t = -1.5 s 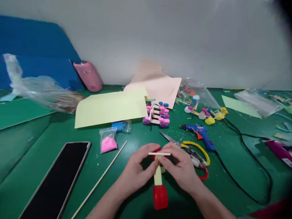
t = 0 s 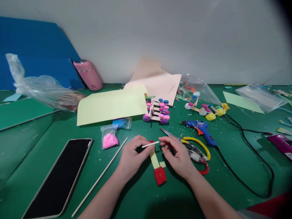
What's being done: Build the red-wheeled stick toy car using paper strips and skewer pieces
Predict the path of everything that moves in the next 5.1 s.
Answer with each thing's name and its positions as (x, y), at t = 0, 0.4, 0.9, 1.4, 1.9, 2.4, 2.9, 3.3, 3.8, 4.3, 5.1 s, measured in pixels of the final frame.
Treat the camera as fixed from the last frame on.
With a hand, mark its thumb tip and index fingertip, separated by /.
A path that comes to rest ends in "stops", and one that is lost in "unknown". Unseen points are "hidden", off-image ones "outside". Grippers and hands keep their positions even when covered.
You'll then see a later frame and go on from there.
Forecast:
red-wheeled stick toy car: (155, 160) (151, 160) (152, 163) (153, 164) (149, 155) (146, 149) (147, 151) (145, 149) (145, 146) (149, 150) (153, 153)
left hand: (153, 146)/(153, 148) (147, 142)/(146, 147) (149, 146)/(147, 149) (151, 149)/(152, 145) (144, 140)/(145, 142) (141, 138)/(141, 140) (142, 139)/(142, 141) (139, 137)/(139, 139) (138, 135)/(138, 137) (144, 139)/(146, 141) (149, 143)/(152, 141)
right hand: (164, 149)/(158, 140) (159, 150)/(158, 159) (151, 160)/(160, 172) (152, 163)/(159, 170) (165, 166)/(162, 161) (186, 192)/(187, 199) (205, 183)/(194, 169) (159, 149)/(154, 151) unknown

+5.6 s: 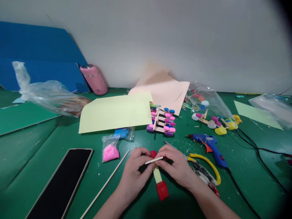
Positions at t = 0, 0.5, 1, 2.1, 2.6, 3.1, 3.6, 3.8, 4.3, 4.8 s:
red-wheeled stick toy car: (157, 175) (157, 175) (158, 180) (159, 170) (160, 171) (161, 169) (161, 168) stops
right hand: (156, 161)/(152, 162) (158, 161)/(153, 162) (159, 162)/(155, 165) (171, 158)/(166, 156) (172, 184)/(168, 171) (161, 178)/(158, 163) (161, 171)/(158, 163) stops

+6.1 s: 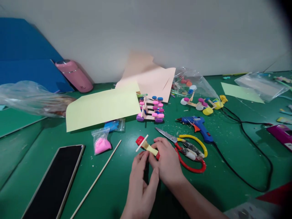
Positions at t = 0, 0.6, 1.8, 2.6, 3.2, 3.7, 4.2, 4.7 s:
red-wheeled stick toy car: (151, 149) (150, 150) (146, 160) (147, 159) (147, 159) (145, 167) (145, 172) (146, 172)
left hand: (156, 168)/(151, 153) (150, 150)/(146, 149) (148, 152)/(146, 156) (149, 154)/(148, 155) (146, 154)/(147, 152) (145, 159)/(151, 147) (145, 162)/(155, 148) (145, 163)/(152, 157)
right hand: (152, 152)/(150, 150) (151, 153)/(148, 149) (149, 153)/(151, 161) (149, 153)/(151, 161) (149, 156)/(149, 157) (147, 162)/(149, 166) (146, 167)/(148, 169) (147, 168)/(154, 174)

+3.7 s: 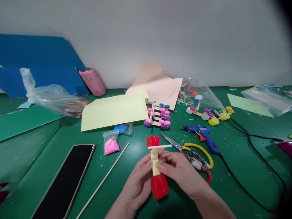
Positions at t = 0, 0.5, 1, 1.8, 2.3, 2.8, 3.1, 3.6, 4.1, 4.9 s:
red-wheeled stick toy car: (156, 168) (156, 172) (156, 172) (160, 164) (159, 170) (158, 167) (158, 168) (158, 165) (157, 157) (157, 157)
left hand: (154, 161)/(160, 151) (154, 165)/(164, 152) (154, 165)/(161, 161) (150, 157)/(156, 147) (157, 159)/(157, 144) (155, 156)/(156, 146) (157, 156)/(156, 148) (154, 154)/(153, 145) (150, 157)/(142, 142) (119, 167)/(117, 165)
right hand: (156, 164)/(158, 169) (156, 169)/(157, 171) (157, 169)/(162, 177) (160, 161)/(162, 168) (160, 169)/(164, 176) (159, 153)/(157, 150) (158, 151)/(152, 152) (160, 148)/(156, 148) (168, 167)/(166, 156) (181, 167)/(179, 161)

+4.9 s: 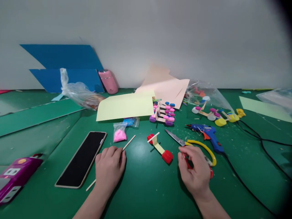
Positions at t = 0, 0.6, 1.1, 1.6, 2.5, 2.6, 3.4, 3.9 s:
large notched pale yellow paper sheet: (126, 106) (126, 106) (126, 106) (126, 106) (123, 102) (124, 102) (129, 110) (125, 113)
left hand: (125, 151)/(123, 150) (125, 151)/(124, 153) (125, 151)/(122, 155) (124, 152)/(122, 156) (135, 108)/(138, 108) (134, 109)/(136, 107) (142, 133)/(142, 141) (132, 113)/(132, 108)
right hand: (180, 156)/(179, 149) (199, 150)/(197, 145) (211, 153)/(210, 146) (215, 148)/(218, 140) (187, 139)/(183, 134) (181, 135)/(177, 131) (147, 111)/(147, 110) (141, 113)/(141, 110)

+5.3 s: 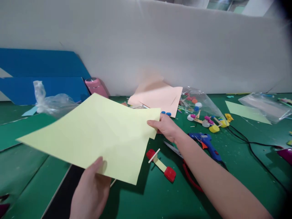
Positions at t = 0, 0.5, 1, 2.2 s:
large notched pale yellow paper sheet: (98, 136) (115, 147) (91, 138) (77, 156)
left hand: (106, 154)/(108, 143) (116, 160)/(112, 148) (126, 162)/(116, 151) (117, 164)/(109, 157)
right hand: (147, 122)/(145, 119) (144, 124)/(140, 119) (154, 119)/(157, 126) (209, 179)/(202, 163)

